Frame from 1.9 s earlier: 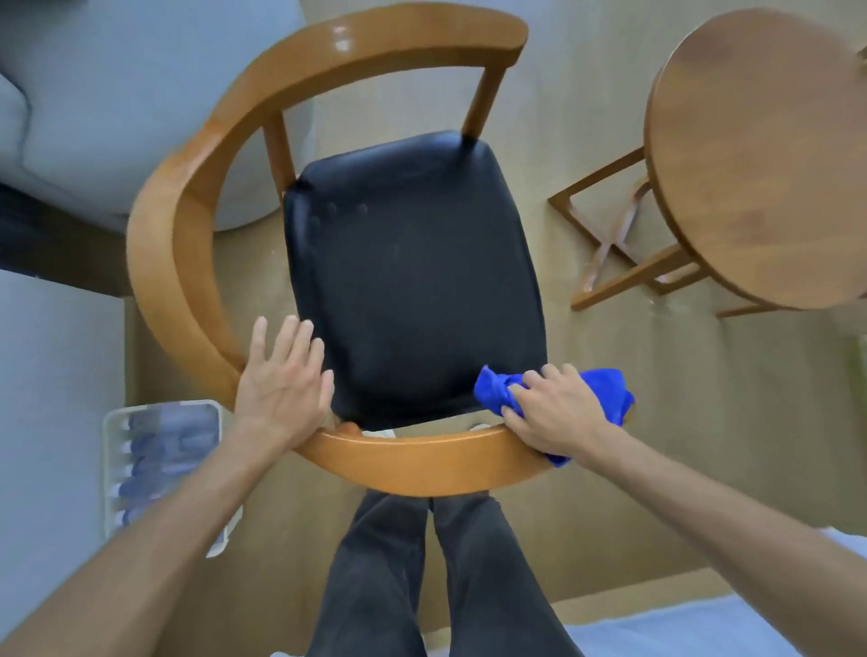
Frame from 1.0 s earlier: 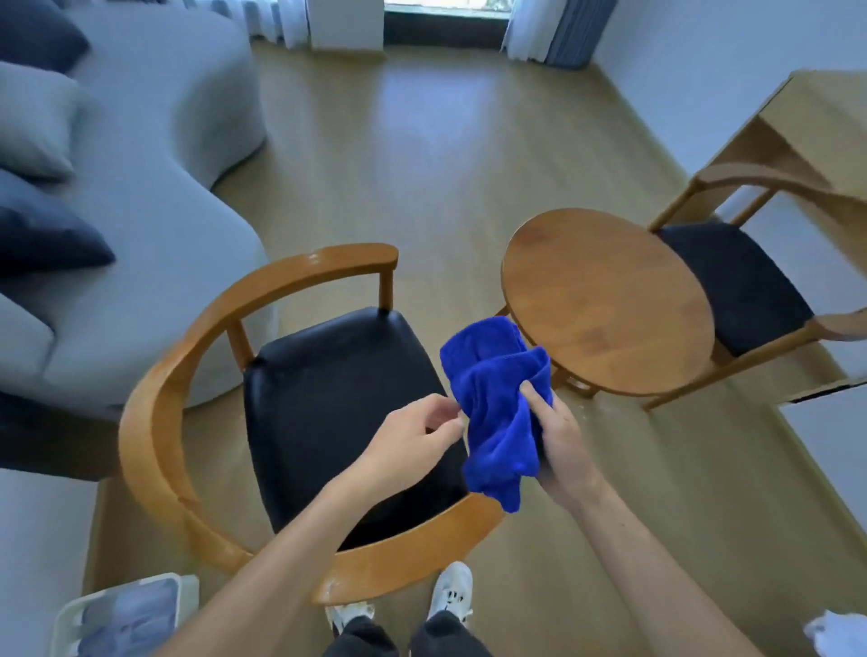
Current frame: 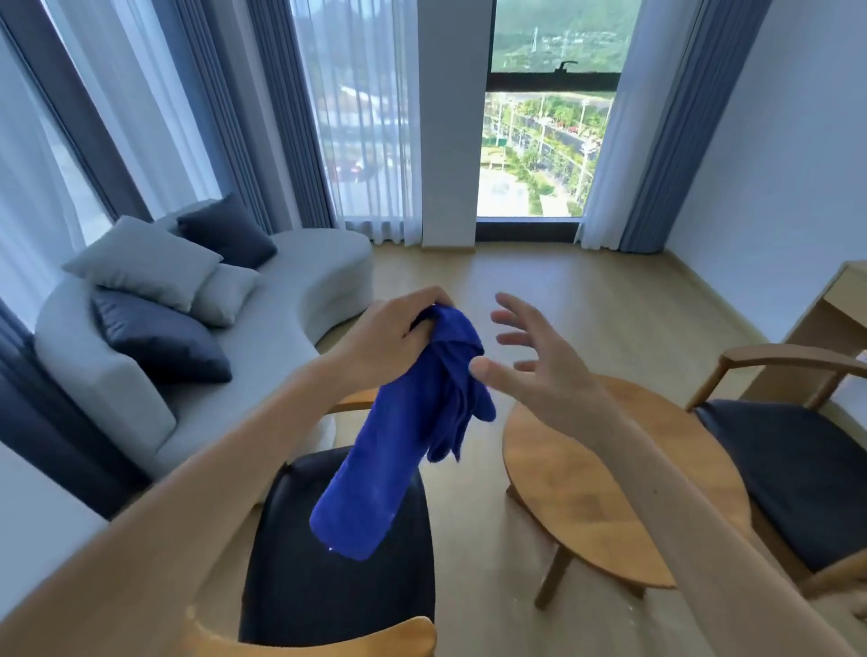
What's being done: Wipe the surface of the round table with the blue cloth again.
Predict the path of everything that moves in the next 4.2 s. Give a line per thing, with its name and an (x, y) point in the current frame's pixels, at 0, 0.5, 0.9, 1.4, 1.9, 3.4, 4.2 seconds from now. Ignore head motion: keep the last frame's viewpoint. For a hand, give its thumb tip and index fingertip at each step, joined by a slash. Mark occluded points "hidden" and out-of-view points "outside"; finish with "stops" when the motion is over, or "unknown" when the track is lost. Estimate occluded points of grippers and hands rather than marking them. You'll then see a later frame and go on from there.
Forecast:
blue cloth: (404, 423) (512, 382) (567, 341) (570, 392) (641, 459) (663, 406) (684, 416)
left hand: (425, 315)/(454, 316) (484, 361)/(488, 330) (479, 377)/(477, 379) (483, 343)/(486, 353) (624, 418)/(620, 426) (646, 359)/(646, 364) (687, 394)/(677, 380)
right hand: (470, 357)/(490, 302) (519, 289)/(506, 289) (649, 228)/(655, 249) (712, 375)/(704, 374) (658, 417)/(652, 428) (666, 368)/(663, 371) (689, 410)/(694, 384)

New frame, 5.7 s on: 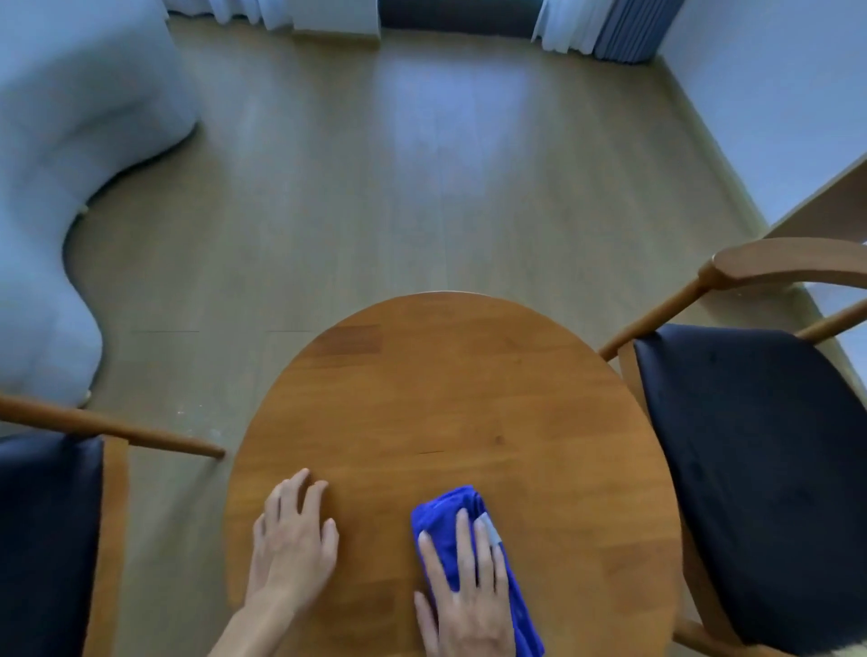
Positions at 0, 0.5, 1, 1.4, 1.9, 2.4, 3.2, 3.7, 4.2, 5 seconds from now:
blue cloth: (471, 569) (483, 400) (577, 390) (372, 360) (424, 416) (444, 454) (419, 480) (283, 571) (349, 498) (412, 640)
left hand: (333, 515)/(326, 480) (347, 485)/(328, 453) (362, 459)/(333, 432) (358, 459)/(330, 435) (344, 458)/(326, 419) (485, 460)/(471, 417) (453, 487)/(457, 450) (307, 569)/(313, 529) (362, 505)/(374, 471) (333, 533)/(323, 492)
right hand: (424, 587)/(429, 531) (444, 380)/(461, 351) (550, 361)/(567, 345) (349, 365)/(334, 341) (393, 405)/(408, 369) (543, 454)/(545, 425) (545, 453)/(548, 423) (542, 454)/(546, 423) (543, 455)/(543, 422) (370, 653)/(379, 596)

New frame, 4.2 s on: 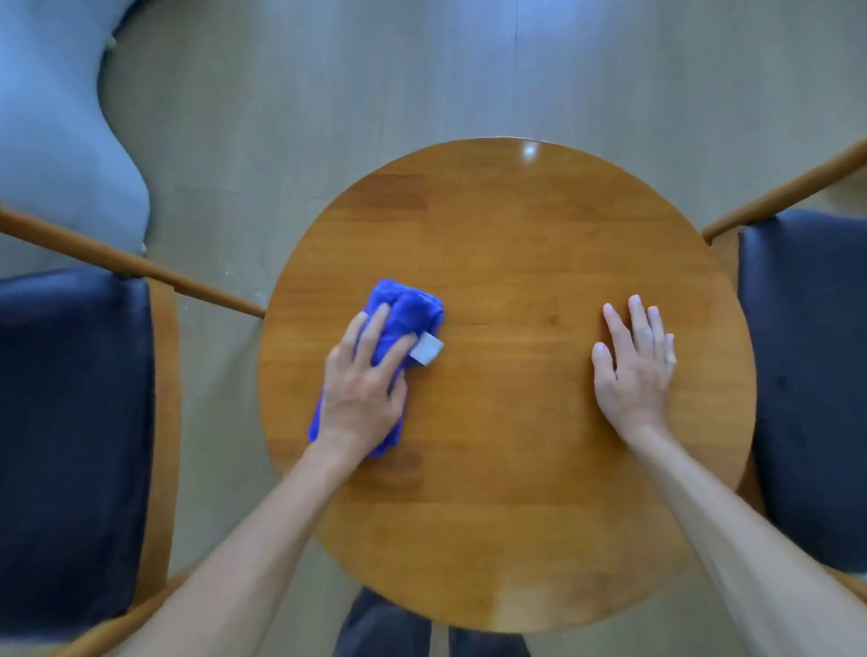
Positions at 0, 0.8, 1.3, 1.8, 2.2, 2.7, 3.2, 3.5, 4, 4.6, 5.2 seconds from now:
blue cloth: (379, 363) (436, 499) (730, 416) (707, 425) (483, 221) (661, 439) (643, 258) (444, 278) (575, 298) (389, 316) (303, 389)
left hand: (393, 371)/(407, 339) (361, 394)/(353, 354) (416, 414)/(381, 360) (468, 379)/(423, 293) (464, 381)/(420, 294) (471, 379)/(423, 290) (470, 377)/(420, 285) (430, 328)/(393, 277) (603, 308)/(618, 256) (421, 309)/(396, 271) (324, 376)/(302, 342)
right hand: (602, 344)/(608, 308) (394, 503)/(405, 457) (686, 387)/(729, 365) (679, 421)/(695, 383) (450, 230)/(458, 192) (615, 427)/(654, 394) (600, 241)/(634, 220) (448, 278)/(447, 246) (623, 322)/(635, 292) (616, 321)/(633, 291) (615, 322)/(633, 290)

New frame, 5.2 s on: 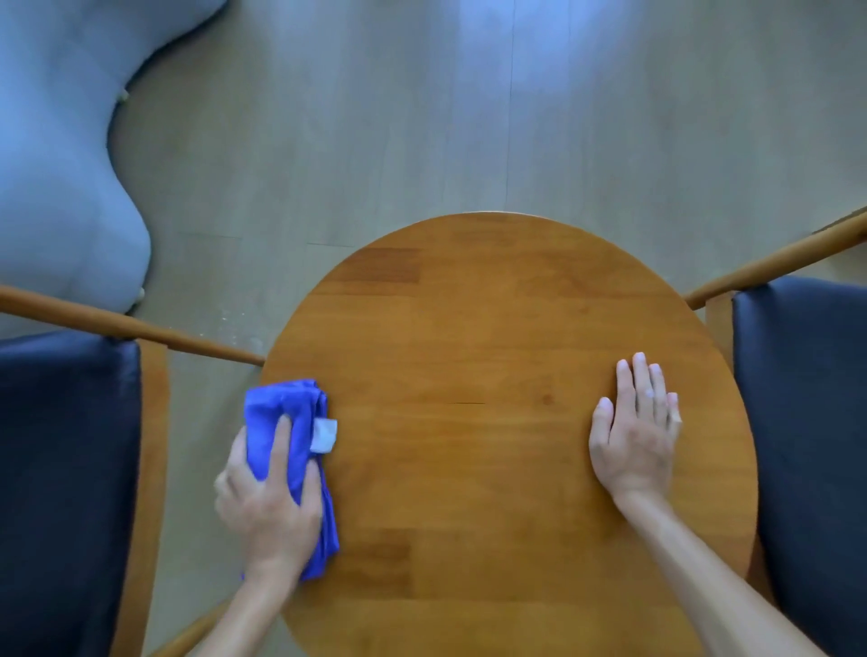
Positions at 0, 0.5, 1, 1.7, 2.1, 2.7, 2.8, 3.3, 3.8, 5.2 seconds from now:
blue cloth: (290, 471) (567, 488) (475, 563) (439, 631) (568, 590) (593, 629) outside hidden hidden outside
left hand: (312, 458)/(291, 420) (588, 484)/(572, 422) (343, 473)/(338, 431) (302, 462)/(311, 422) (431, 589)/(476, 545) (477, 550)/(504, 546) (460, 544)/(499, 521) unknown
right hand: (610, 401)/(628, 366) (601, 459)/(610, 415) (421, 567)/(447, 501) outside/(400, 601) outside/(555, 634) outside/(670, 609) outside/(676, 591) unknown

